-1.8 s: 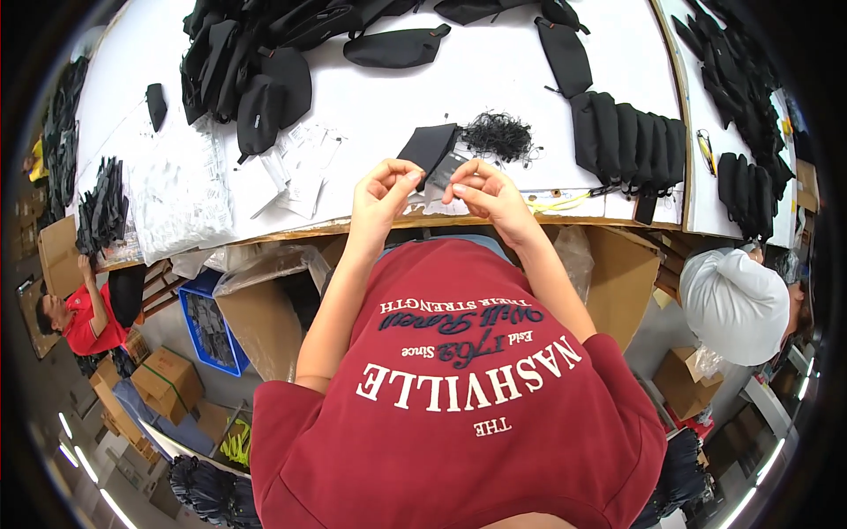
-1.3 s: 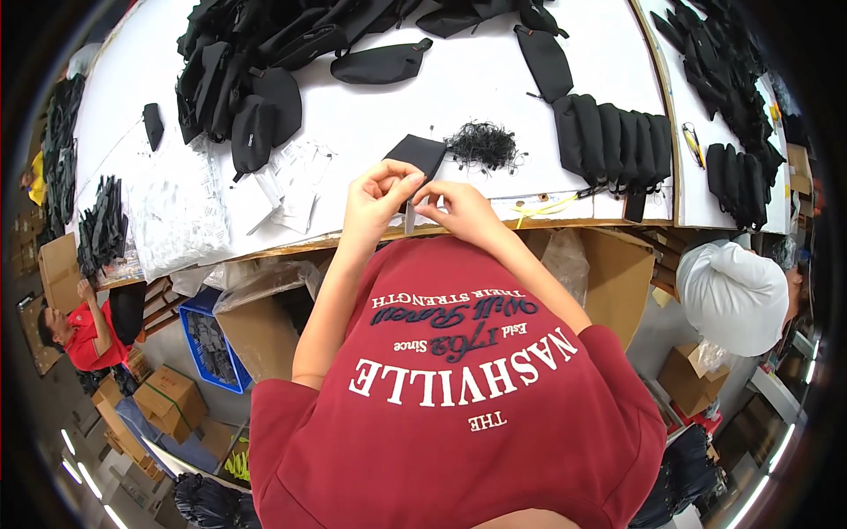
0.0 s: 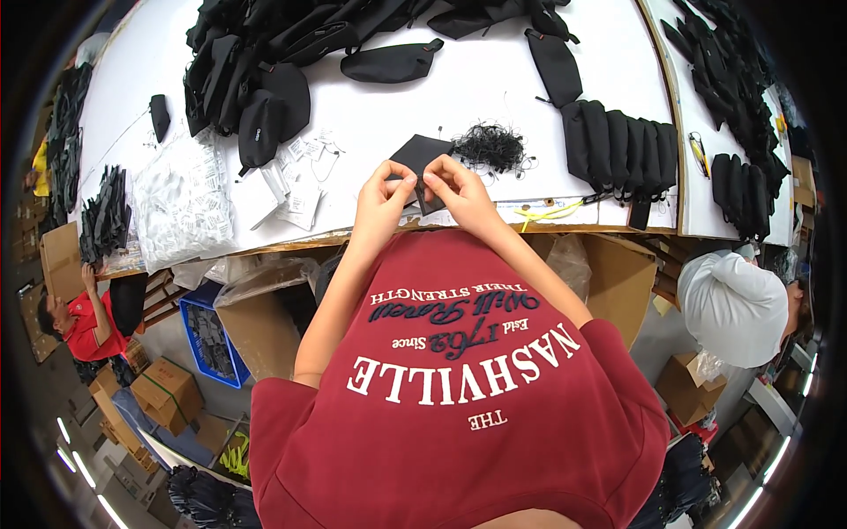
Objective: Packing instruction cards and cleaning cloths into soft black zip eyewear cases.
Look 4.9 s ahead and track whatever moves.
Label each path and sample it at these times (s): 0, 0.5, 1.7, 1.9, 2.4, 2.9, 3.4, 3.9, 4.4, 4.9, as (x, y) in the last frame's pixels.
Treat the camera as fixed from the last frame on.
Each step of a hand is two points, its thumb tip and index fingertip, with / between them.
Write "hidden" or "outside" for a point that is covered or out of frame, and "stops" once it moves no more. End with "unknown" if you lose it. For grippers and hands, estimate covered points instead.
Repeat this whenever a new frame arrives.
black zip eyewear case: (421, 156) (421, 156) (421, 156) (423, 161) (434, 187) (400, 277) (326, 280) (378, 280) (371, 268) (341, 250)
folded dark instruction card: (429, 198) (431, 196) (456, 197) (474, 202) (516, 262) (505, 237) (493, 213) (456, 103) hidden hidden
left hand: (413, 179)/(411, 180) (414, 180)/(411, 183) (436, 193)/(434, 194) (441, 205)/(440, 209) (405, 171)/(411, 152) (400, 237)/(400, 226) (334, 272)/(322, 267) (381, 276)/(366, 259) (388, 247)/(381, 231) (320, 149)/(309, 142)
right hand: (425, 178)/(427, 183) (427, 177)/(429, 181) (458, 176)/(452, 188) (445, 163)/(439, 174) (441, 153)/(452, 152) (422, 205)/(432, 205) (488, 209)/(463, 180) (463, 100)/(458, 114) (401, 220)/(425, 210) (436, 229)/(446, 213)

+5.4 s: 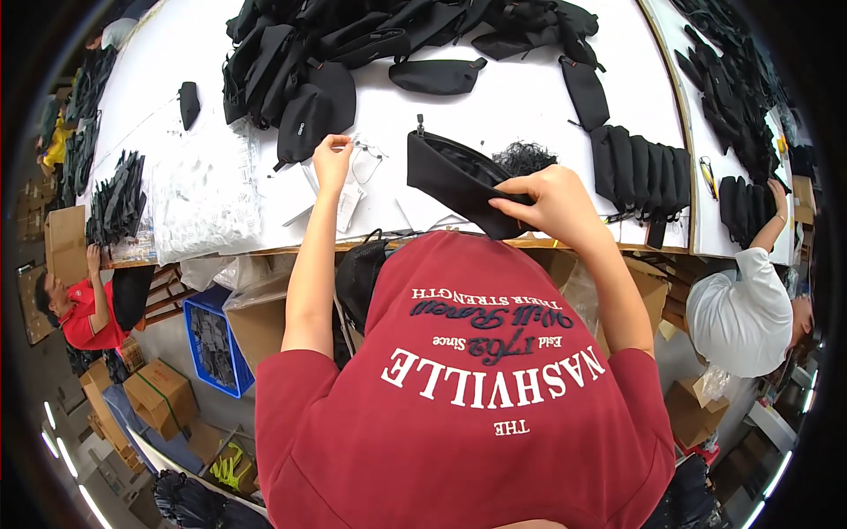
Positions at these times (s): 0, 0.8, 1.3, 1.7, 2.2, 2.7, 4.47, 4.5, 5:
black zip eyewear case: (463, 183) (433, 170) (466, 202) (453, 176) (453, 147) (495, 183) (690, 187) stops
left hand: (353, 141)/(347, 140) (386, 125)/(393, 115) (447, 116)/(460, 108) (423, 87)/(437, 85) (367, 78)/(392, 72) (430, 165)/(429, 150) (399, 207)/(373, 194) (400, 206)/(374, 193) (386, 184)/(370, 173)
right hand: (499, 203)/(502, 195) (485, 196)/(487, 183) (505, 125)/(503, 111) (497, 184)/(501, 175) (517, 173)/(516, 143) (561, 183)/(545, 149) (623, 182)/(637, 167) (633, 182)/(647, 170) (648, 183)/(653, 175)

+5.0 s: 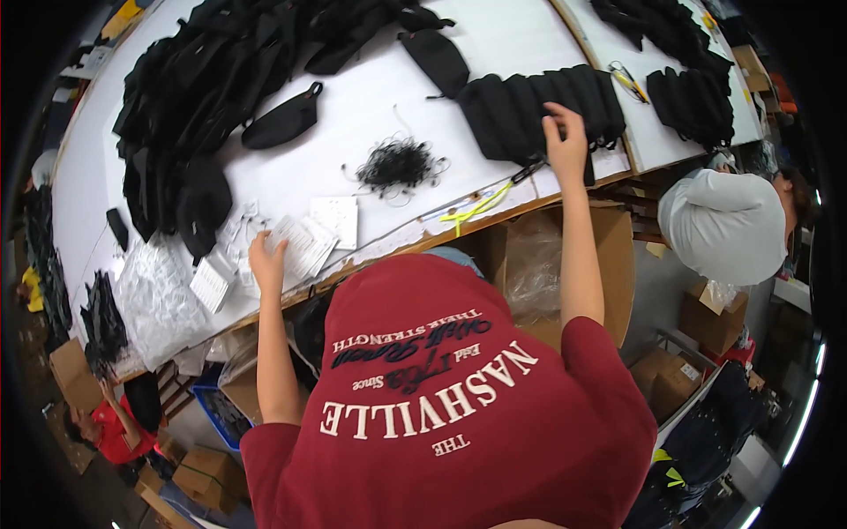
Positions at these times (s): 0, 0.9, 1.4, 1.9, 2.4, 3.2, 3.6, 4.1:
folded dark instruction card: (294, 246) (270, 275) (306, 244) (270, 301) (271, 279) (308, 239) (307, 203) (306, 162)
thin black tag string: hidden (414, 107) (359, 163) (276, 271) (278, 249) (308, 204) (308, 181) (314, 141)
left hand: (284, 240)/(268, 235) (256, 265)/(252, 263) (339, 253)/(308, 235) (266, 291)/(263, 284) (277, 270)/(270, 266) (306, 210)/(312, 213) (306, 185)/(311, 188) (309, 128)/(315, 131)
right hand: (542, 122)/(546, 111) (401, 114)/(406, 108) (380, 63)/(380, 59) (281, 268)/(280, 261) (284, 254)/(287, 247) (310, 212)/(318, 206) (311, 185)/(314, 178) (321, 152)/(325, 157)

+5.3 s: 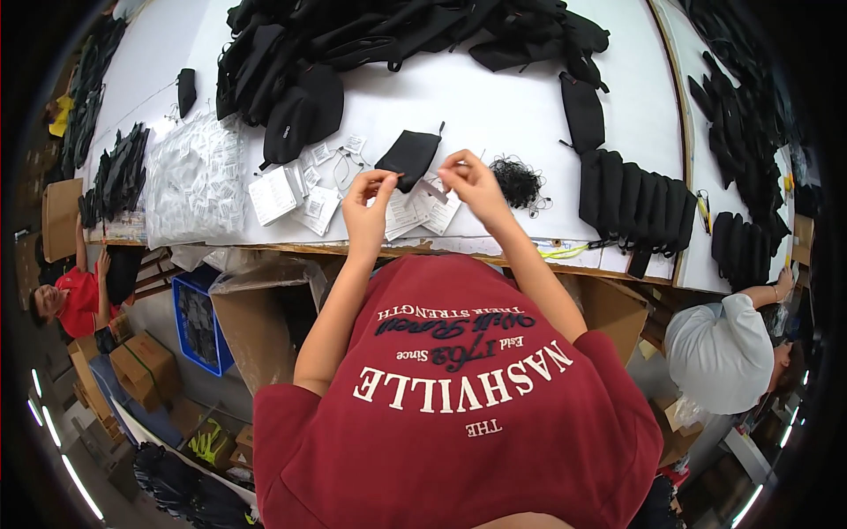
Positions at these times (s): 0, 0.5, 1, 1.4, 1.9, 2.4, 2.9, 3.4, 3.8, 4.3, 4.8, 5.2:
black zip eyewear case: (409, 157) (416, 161) (417, 159) (417, 159) (459, 235) (453, 229) (452, 216) (458, 228) (462, 247) (429, 226) (452, 235) (463, 243)
folded dark instruction card: (435, 186) (438, 165) (441, 159) (436, 143) (411, 144) (496, 115) (513, 127) (521, 149) (503, 208) (502, 242) (604, 157) (527, 145)
thin black tag string: (421, 176) (427, 181) (430, 175) (432, 169) (449, 160) (518, 173) (519, 174) (555, 181) (553, 177) (552, 174) (551, 171) hidden
left hand: (393, 181)/(392, 178) (416, 184)/(419, 186) (427, 185)/(426, 188) (429, 181)/(425, 175) (448, 210)/(460, 184) (436, 226)/(446, 210) (436, 213)/(438, 208) (439, 231)/(436, 224) (431, 262)/(430, 250) (405, 255)/(405, 231) (421, 252)/(417, 239) (432, 260)/(429, 249)
right hand: (437, 179)/(440, 174) (447, 169)/(445, 172) (437, 176)/(434, 175) (439, 173)/(433, 177) (465, 143)/(450, 151) (572, 154)/(544, 156) (559, 156)/(532, 159) (597, 166)/(575, 163) (555, 193)/(556, 167) (499, 262)/(501, 248) (615, 168)/(588, 166) (534, 148)/(515, 160)

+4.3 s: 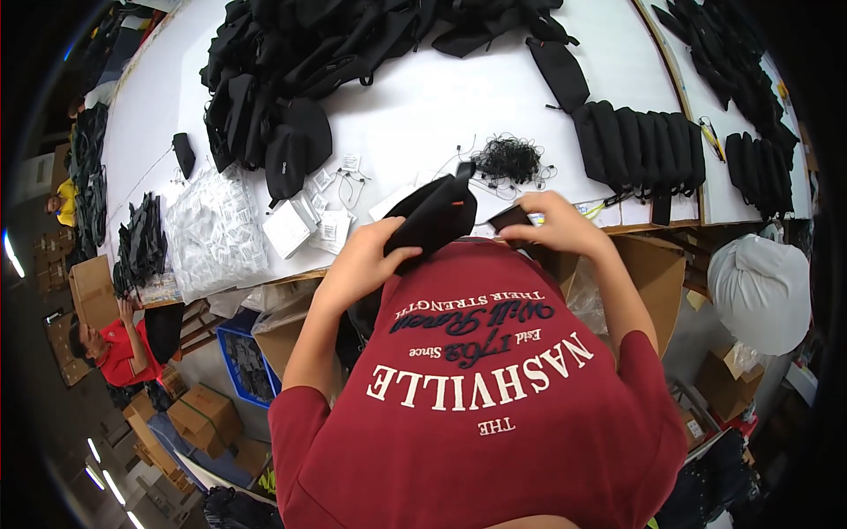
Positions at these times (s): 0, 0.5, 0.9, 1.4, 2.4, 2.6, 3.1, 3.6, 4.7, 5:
black zip eyewear case: (431, 222) (454, 225) (465, 230) (466, 232) (432, 240) (428, 255) (427, 261) (421, 217) (367, 261) (371, 265)
folded dark instruction card: (511, 221) (586, 108) (508, 119) (511, 132) hidden hidden hidden hidden hidden hidden
small white sachet: hidden hidden hidden hidden hidden hidden (356, 162) (422, 217) hidden hidden
left hand: (416, 255)/(411, 232) (429, 248)/(423, 237) (439, 253)/(436, 244) (440, 259)/(434, 246) (413, 260)/(415, 247) (411, 268)/(412, 256) (364, 161)/(347, 159) (401, 220)/(403, 203) (352, 187)/(369, 176) (367, 185)/(386, 175)
right hand: (512, 241)/(512, 227) (600, 116)/(573, 122) (516, 119)/(500, 136) (520, 132)/(510, 147) (441, 231)/(464, 219) (428, 252)/(441, 240) (460, 278)/(468, 268) (439, 241)/(438, 226) (389, 191)/(387, 167) (394, 210)/(392, 200)

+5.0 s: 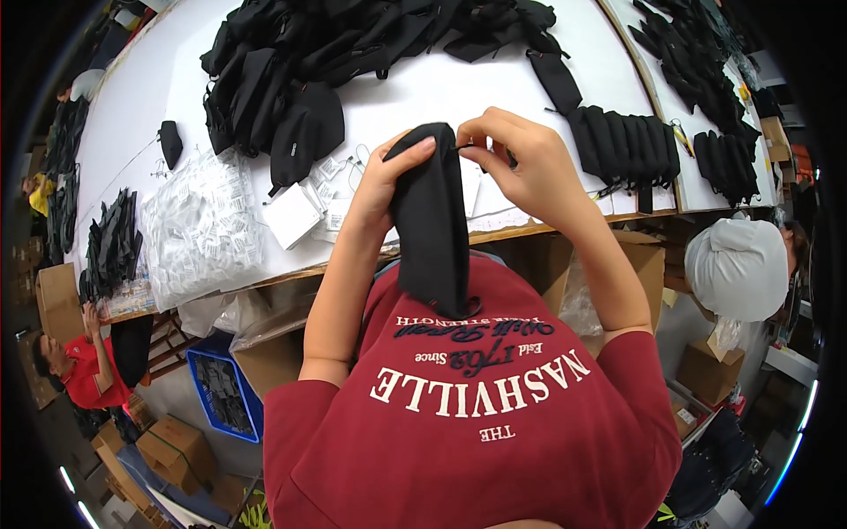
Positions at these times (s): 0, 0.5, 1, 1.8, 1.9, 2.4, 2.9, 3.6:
black zip eyewear case: (431, 220) (388, 192) (422, 164) (541, 180) (548, 179) (686, 153) (639, 138) (654, 138)
left hand: (426, 140)/(436, 138) (353, 114)/(375, 117) (362, 113)/(380, 112) (489, 169)/(482, 168) (484, 166)/(479, 164) (392, 219)/(353, 212) (398, 225)/(367, 223) (402, 215)/(375, 198)
right hand: (467, 157)/(467, 146) (442, 261)/(435, 252) (466, 199)/(469, 172) (560, 176)/(555, 173) (569, 172)/(563, 168) (684, 174)/(693, 167) (652, 156)/(653, 145) (648, 132)/(664, 128)

